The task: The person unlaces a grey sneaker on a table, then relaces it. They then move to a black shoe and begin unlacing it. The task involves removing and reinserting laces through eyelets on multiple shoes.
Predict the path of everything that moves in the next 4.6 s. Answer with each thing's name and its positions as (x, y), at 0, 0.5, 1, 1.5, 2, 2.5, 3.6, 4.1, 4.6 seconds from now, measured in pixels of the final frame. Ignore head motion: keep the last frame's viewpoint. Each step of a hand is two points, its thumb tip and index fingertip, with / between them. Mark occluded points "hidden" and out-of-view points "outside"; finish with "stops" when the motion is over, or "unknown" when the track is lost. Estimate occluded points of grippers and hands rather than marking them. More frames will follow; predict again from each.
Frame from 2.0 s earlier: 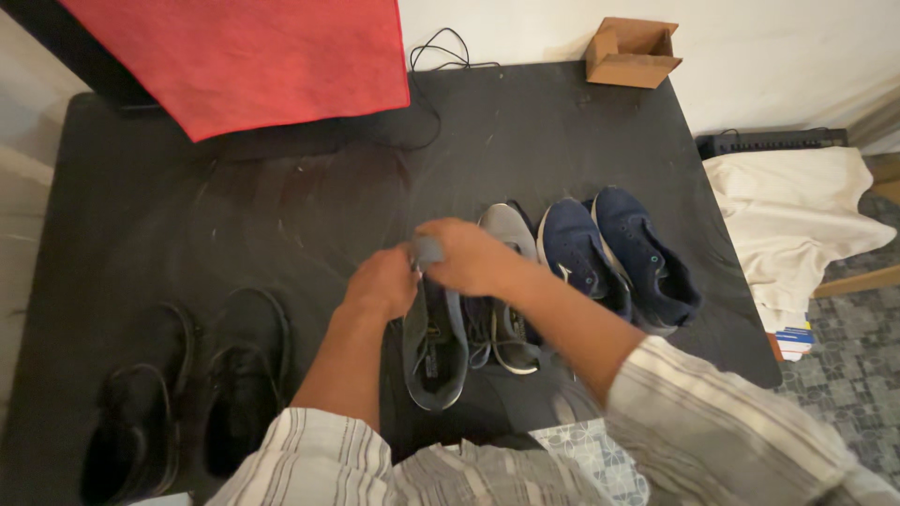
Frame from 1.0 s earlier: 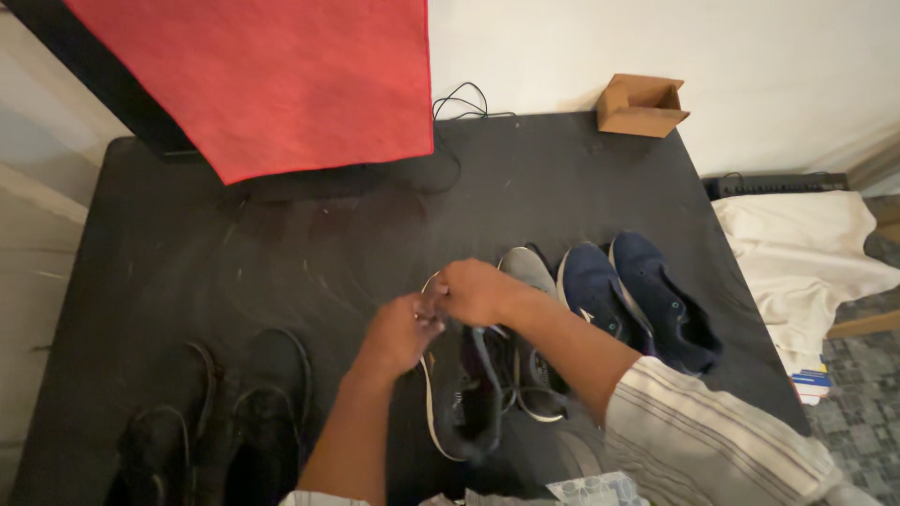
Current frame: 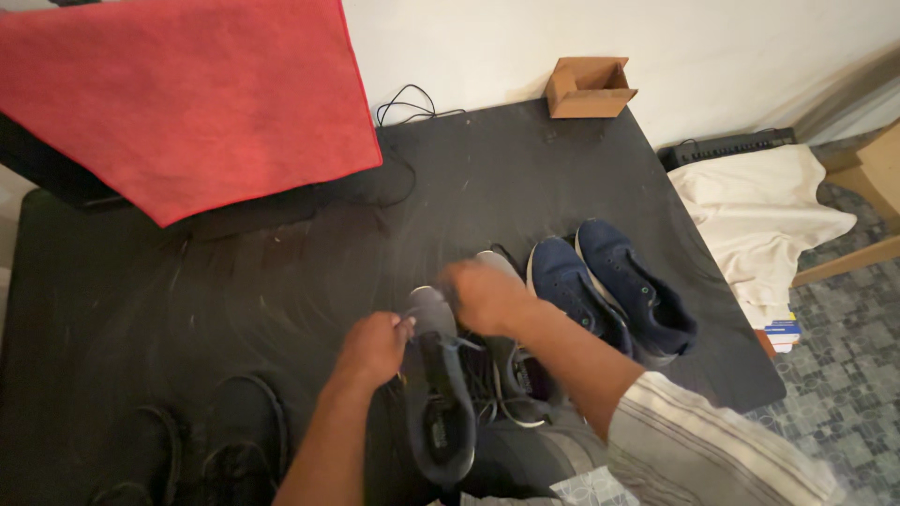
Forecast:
grey sneaker: (437, 382) (429, 380) (434, 380) (430, 378) (430, 378) (443, 363) (450, 364) (411, 381) (411, 381)
grey shoelace: (461, 343) (418, 316) (424, 313) (449, 331) (426, 259) (377, 253) (415, 255) (414, 326) (455, 253)
left hand: (410, 322)/(405, 338) (424, 332)/(421, 319) (433, 337)/(422, 329) (437, 293)/(415, 261) (421, 253)/(421, 222) (328, 171)/(322, 175) (387, 230)/(391, 244) (423, 218)/(441, 221) (439, 247)/(449, 241)
right hand: (453, 308)/(450, 293) (416, 318)/(432, 302) (427, 304)/(431, 299) (391, 258)/(394, 260) (398, 214)/(395, 219) (457, 305)/(456, 277) (454, 320)/(468, 326) (333, 405)/(311, 395) (404, 373)/(421, 371)

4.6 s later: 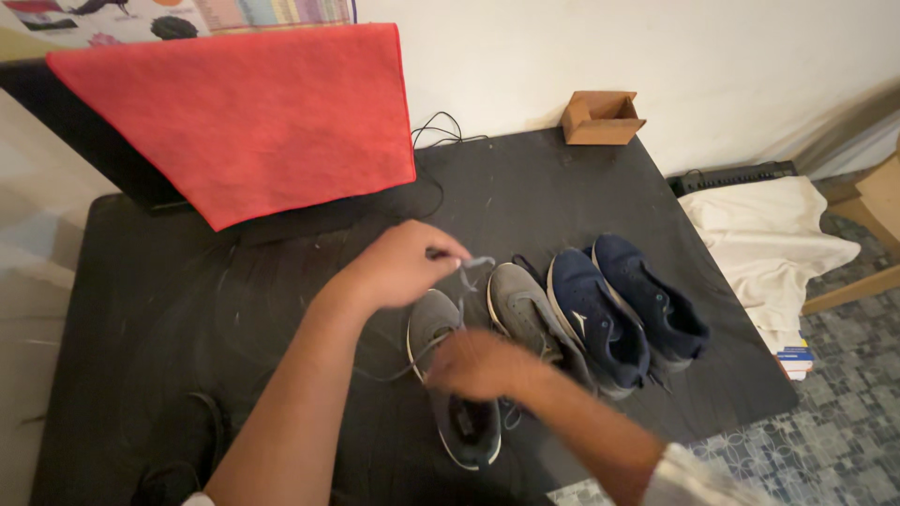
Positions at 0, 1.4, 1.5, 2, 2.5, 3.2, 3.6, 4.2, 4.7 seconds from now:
grey sneaker: (458, 401) (458, 401) (458, 401) (431, 358) (443, 363) (448, 354) (447, 348) (447, 347) (443, 362)
grey shoelace: (470, 271) (453, 261) (448, 259) (464, 268) (465, 299) (473, 308) (478, 300) (472, 299) (441, 340)
left hand: (455, 265)/(464, 260) (428, 232)/(457, 247) (411, 225)/(438, 229) (455, 291)/(444, 284) (438, 332)/(435, 311) (440, 348)/(424, 313) (437, 346)/(423, 314) (438, 342)/(416, 315) (437, 360)/(413, 365)
right hand: (423, 387)/(438, 385) (476, 263)/(466, 264) (474, 257)/(463, 255) (481, 231)/(480, 244) (505, 260)/(514, 259) (489, 275)/(492, 272) (509, 279)/(520, 273) (505, 230)/(505, 251) (448, 351)/(468, 327)

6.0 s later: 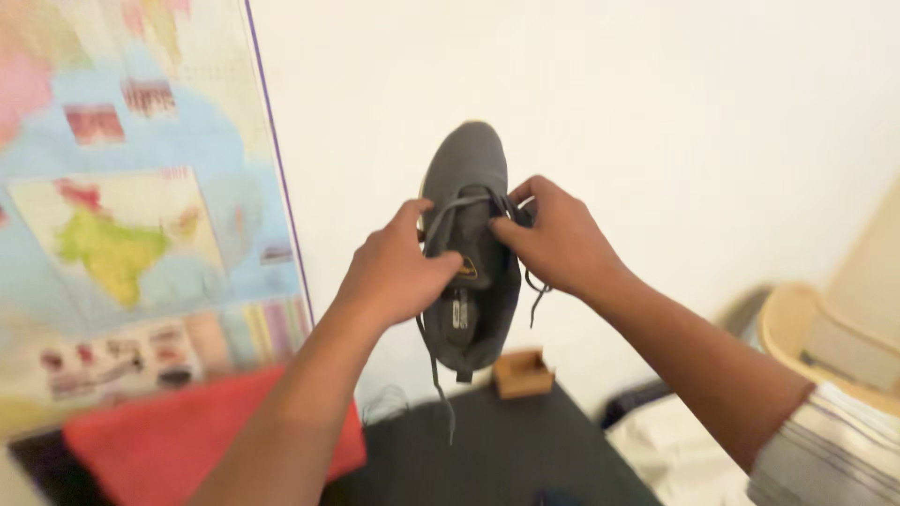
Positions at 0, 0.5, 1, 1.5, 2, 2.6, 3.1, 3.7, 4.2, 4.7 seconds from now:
grey sneaker: (468, 246) (491, 103) outside outside (474, 105) (455, 208) (395, 382) outside outside outside
grey shoelace: (471, 200) (492, 33) outside outside (513, 73) (486, 168) (384, 358) (339, 499) outside outside
left hand: (455, 259)/(421, 203) (456, 121)/(426, 34) outside outside (449, 49)/(465, 13) (431, 166)/(436, 127) (370, 386)/(349, 377) outside outside outside
right hand: (496, 222)/(515, 203) (522, 67)/(546, 64) outside (539, 7)/outside (490, 113)/(520, 88) (482, 200)/(494, 178) (414, 375)/(414, 341) outside/(364, 491) outside outside

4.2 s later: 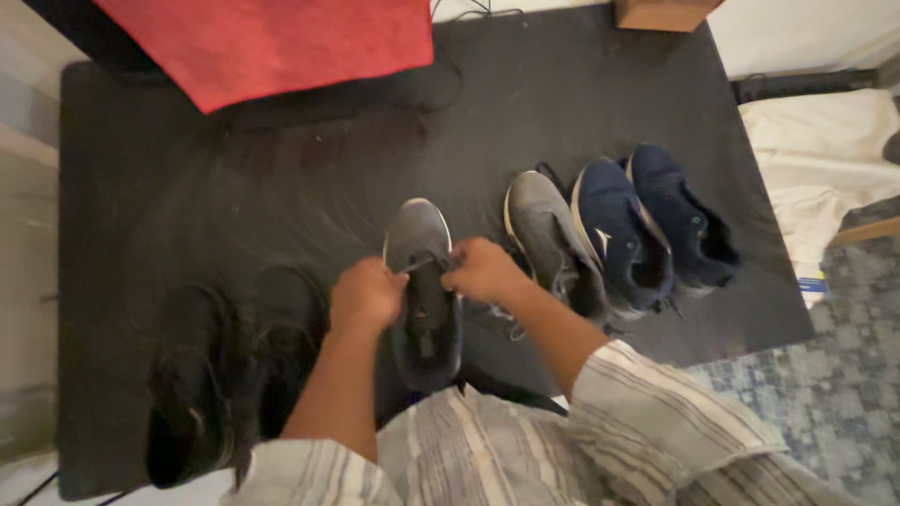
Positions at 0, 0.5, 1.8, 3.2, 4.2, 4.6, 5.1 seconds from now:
grey sneaker: (423, 295) (426, 301) (429, 317) (429, 319) (423, 331) (411, 333) (410, 323)
grey shoelace: (422, 263) (388, 248) (423, 271) (420, 277) (382, 261) (376, 263) (380, 270)
left hand: (407, 280)/(390, 287) (321, 229)/(308, 246) (385, 222)/(395, 239) (394, 235)/(400, 252) (327, 252)/(324, 251) (322, 233)/(317, 230) (327, 248)/(317, 246)
right hand: (448, 286)/(452, 264) (451, 284)/(458, 268) (484, 234)/(491, 236) (451, 275)/(454, 269) (448, 286)/(452, 283) (435, 280)/(438, 279) (449, 270)/(444, 276)

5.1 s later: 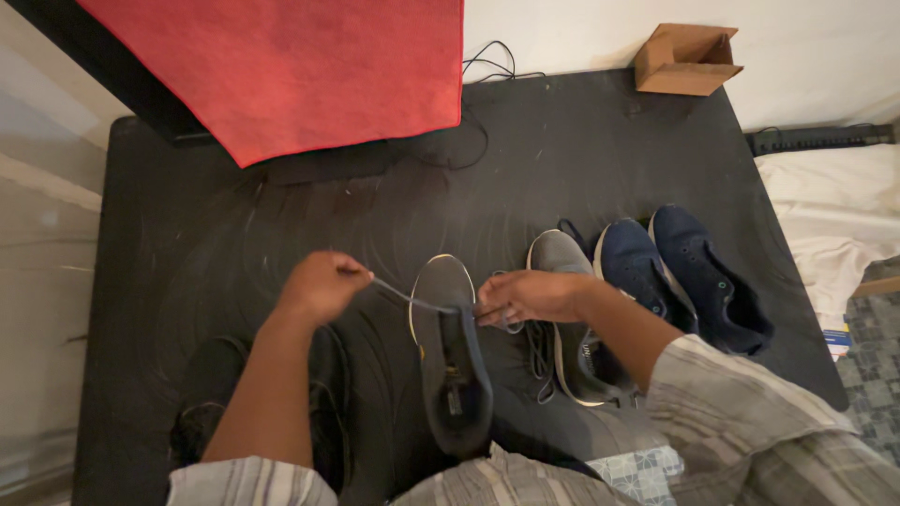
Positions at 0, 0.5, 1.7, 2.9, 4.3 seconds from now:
grey shoelace: (418, 301) (423, 304) (424, 304) (434, 301) (444, 300)
left hand: (369, 279)/(359, 277) (376, 292)/(371, 291) (350, 296)/(352, 292) (381, 293)/(386, 292) (401, 294)/(406, 289)

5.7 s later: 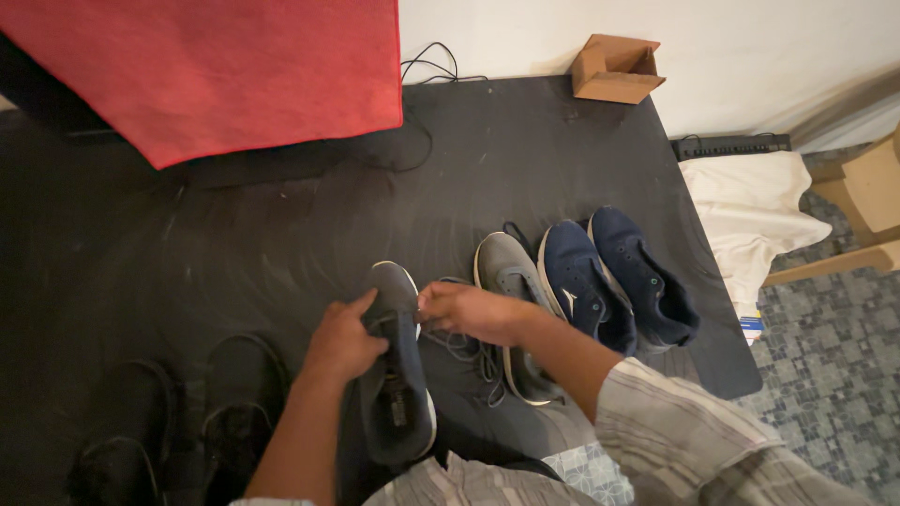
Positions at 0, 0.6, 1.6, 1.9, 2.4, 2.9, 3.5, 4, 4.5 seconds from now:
grey sneaker: (395, 363) (388, 360) (413, 394) stops
grey shoelace: (450, 335) (444, 303) (357, 221) (375, 223) (400, 199) (411, 182) (420, 169) (422, 103) (439, 18)
left hand: (380, 347)/(369, 289) (387, 334)/(369, 275) (265, 245)/(273, 248) (296, 270)/(301, 264) (396, 191)/(418, 202) (415, 220)/(433, 203) (481, 208)/(470, 183) (499, 133)/(489, 171) (503, 70)/(493, 108)
right hand: (423, 306)/(419, 309) (453, 258)/(455, 264) (444, 204)/(449, 223) (454, 184)/(453, 208) (405, 184)/(422, 207) (441, 149)/(437, 171) (419, 140)/(407, 142) (431, 20)/outside outside

